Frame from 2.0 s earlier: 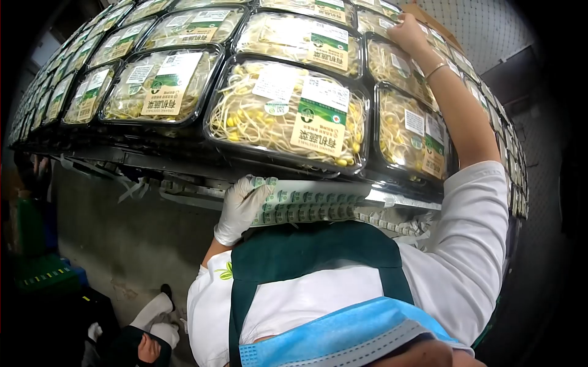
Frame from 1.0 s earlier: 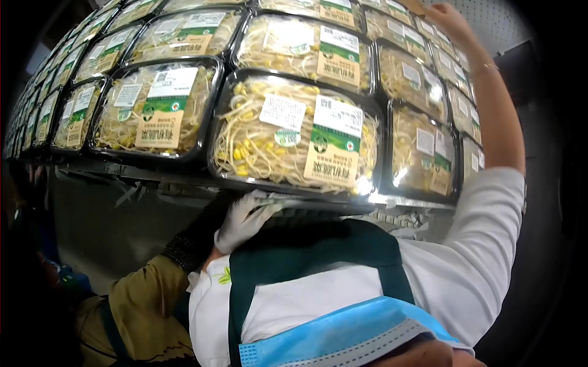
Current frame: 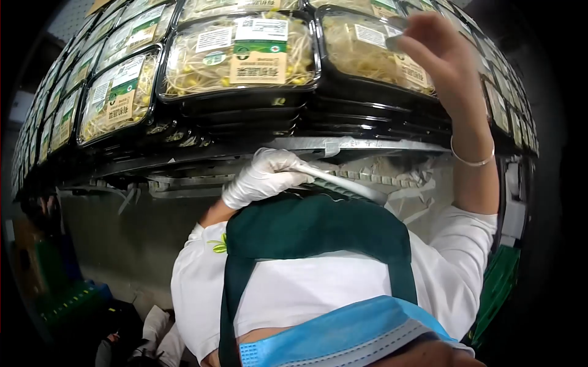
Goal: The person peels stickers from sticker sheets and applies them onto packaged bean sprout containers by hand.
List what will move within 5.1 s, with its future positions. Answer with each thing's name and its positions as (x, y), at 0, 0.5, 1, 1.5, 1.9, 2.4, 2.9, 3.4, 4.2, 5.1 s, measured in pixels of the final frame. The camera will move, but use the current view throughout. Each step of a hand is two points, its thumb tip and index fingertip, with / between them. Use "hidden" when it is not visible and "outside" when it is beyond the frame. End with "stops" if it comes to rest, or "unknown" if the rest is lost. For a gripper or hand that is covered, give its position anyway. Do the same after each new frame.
white sheet of green stickers: (338, 185) (347, 176) (304, 171) (297, 181) (273, 194) (254, 171) (263, 155) (261, 164) (260, 172) (285, 178)
left hand: (303, 180)/(307, 177) (313, 173)/(319, 164) (246, 161)/(245, 148) (244, 176)/(234, 165) (215, 184)/(204, 178) (200, 157)/(194, 162) (204, 165)/(202, 166) (204, 178)/(202, 181) (204, 182)/(201, 184) (227, 170)/(223, 171)
right hand: (392, 43)/(394, 31) outside (426, 32)/(424, 23) (362, 151)/(362, 137) (335, 155)/(337, 132) (308, 120)/(293, 118) outside outside outside outside

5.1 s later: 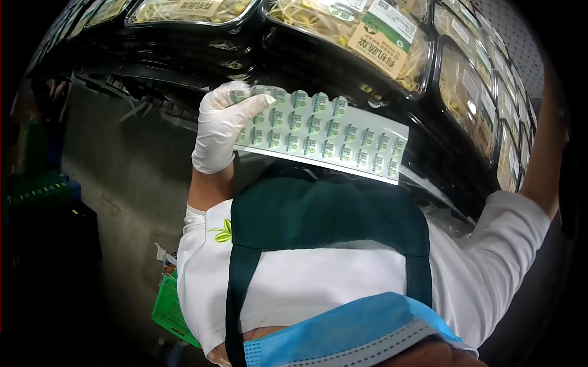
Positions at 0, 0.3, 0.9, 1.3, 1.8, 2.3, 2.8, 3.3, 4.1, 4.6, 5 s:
white sheet of green stickers: (322, 136) (316, 133) (384, 164) (452, 191) (445, 200) (429, 194) (425, 191) (411, 172) (410, 174) (404, 177) (412, 179)
left hand: (265, 99)/(260, 97) (276, 92)/(270, 92) (367, 131)/(376, 117) (448, 165)/(450, 159) (445, 174)/(445, 174) (425, 165)/(426, 161) (419, 158)/(420, 153) (378, 139)/(378, 139) (374, 138)/(374, 138) (370, 141)/(371, 142) (381, 144)/(383, 143)

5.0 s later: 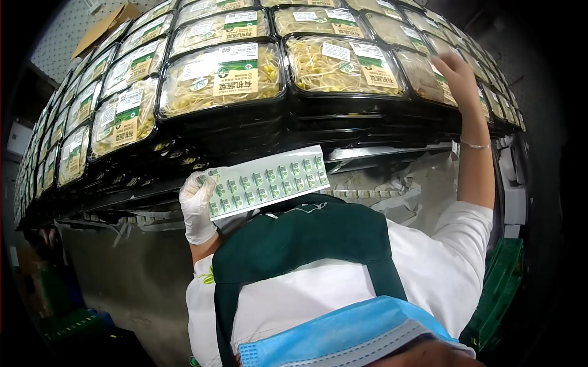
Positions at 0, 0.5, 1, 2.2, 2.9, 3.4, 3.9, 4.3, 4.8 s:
white sheet of green stickers: (266, 182) (265, 177) (249, 192) (125, 205) (112, 205) hidden hidden hidden (111, 215)
left hand: (211, 179)/(211, 178) (215, 172)/(215, 168) (218, 192)/(221, 181) (120, 208)/(127, 206) (106, 207)/(110, 203) (99, 204)/(104, 200) (98, 209)/(102, 205) (100, 214)/(105, 210) (100, 216)/(105, 213)
right hand: (427, 58)/(432, 58) (425, 79)/(439, 87) (322, 155)/(317, 134) (135, 208)/(140, 202) unknown

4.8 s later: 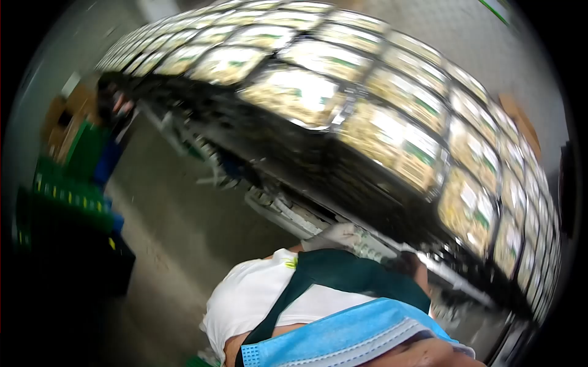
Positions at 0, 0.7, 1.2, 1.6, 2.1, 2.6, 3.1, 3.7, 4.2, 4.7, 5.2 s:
white sheet of green stickers: (369, 248) (436, 293) (464, 309) (463, 314) (464, 319) (461, 318) (459, 317) (450, 318) (436, 314) (472, 313) (435, 326)
left hand: (359, 239)/(359, 237) (428, 287)/(426, 286) (462, 306)/(464, 302) (462, 309)/(465, 305) (457, 314)/(460, 312) (458, 312)/(455, 313) (456, 311)/(450, 313) (449, 312)/(450, 308) (435, 317)/(437, 310) (472, 314)/(474, 310) (437, 342)/(435, 340)
right hand: (397, 269)/(401, 256) (452, 300)/(455, 298) (473, 314)/(473, 314) (471, 320)/(472, 317) (471, 316)/(474, 311) (470, 311)/(473, 309) (468, 314)/(471, 312) (511, 314)/(512, 314) unknown

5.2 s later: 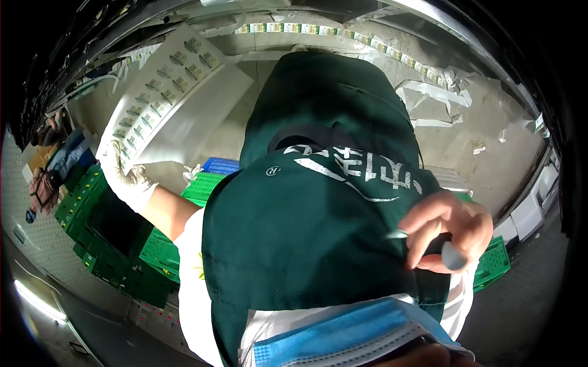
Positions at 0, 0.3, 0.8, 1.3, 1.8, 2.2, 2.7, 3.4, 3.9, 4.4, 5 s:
white sheet of green stickers: (170, 96) (167, 95) (158, 91) (190, 60) (232, 15) outside outside outside (419, 28) outside (384, 3)
small round green sticker: (452, 256) (523, 278) (459, 360) hidden hidden hidden hidden hidden hidden hidden hidden
left hand: (113, 146)/(108, 144) (111, 148)/(108, 145) (110, 145)/(107, 136) (113, 113)/(112, 91) (140, 52)/(142, 31) (140, 23)/outside (92, 31)/(94, 11) (132, 25)/(140, 15) outside outside (271, 8)/(285, 0)
right hand: (420, 267)/(451, 253) (446, 286)/(503, 257) (424, 300)/(448, 319) unknown

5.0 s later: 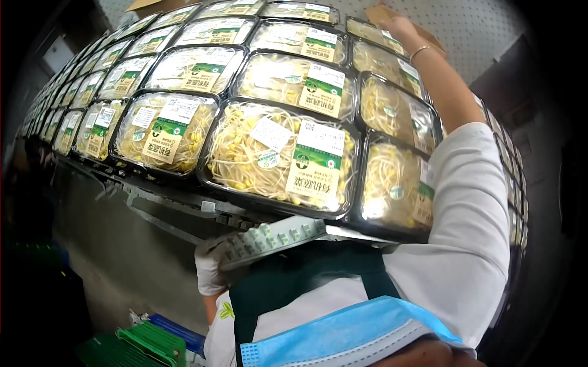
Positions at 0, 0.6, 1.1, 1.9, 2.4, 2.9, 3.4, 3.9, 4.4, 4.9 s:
white sheet of green stickers: (271, 241) (273, 245) (280, 246) (322, 263) (350, 283) (344, 326) (341, 349) (395, 307) (391, 294) (450, 287)
left hand: (225, 243)/(231, 239) (223, 247)/(225, 244) (233, 250)/(234, 247) (277, 264)/(277, 257) (310, 285)/(307, 276) (312, 322)/(315, 316) (332, 336)/(335, 331) (369, 300)/(369, 295) (366, 285)/(366, 280) (461, 265)/(462, 265)
right hand: (375, 23)/(387, 25) (440, 53)/(442, 50) (457, 78)/(465, 69) (476, 157)/(474, 133) (463, 142)/(465, 128) (393, 320)/(393, 304) (362, 340)/(353, 342) (490, 255)/(510, 218) (500, 215)/(522, 195) (498, 226)/(516, 206)

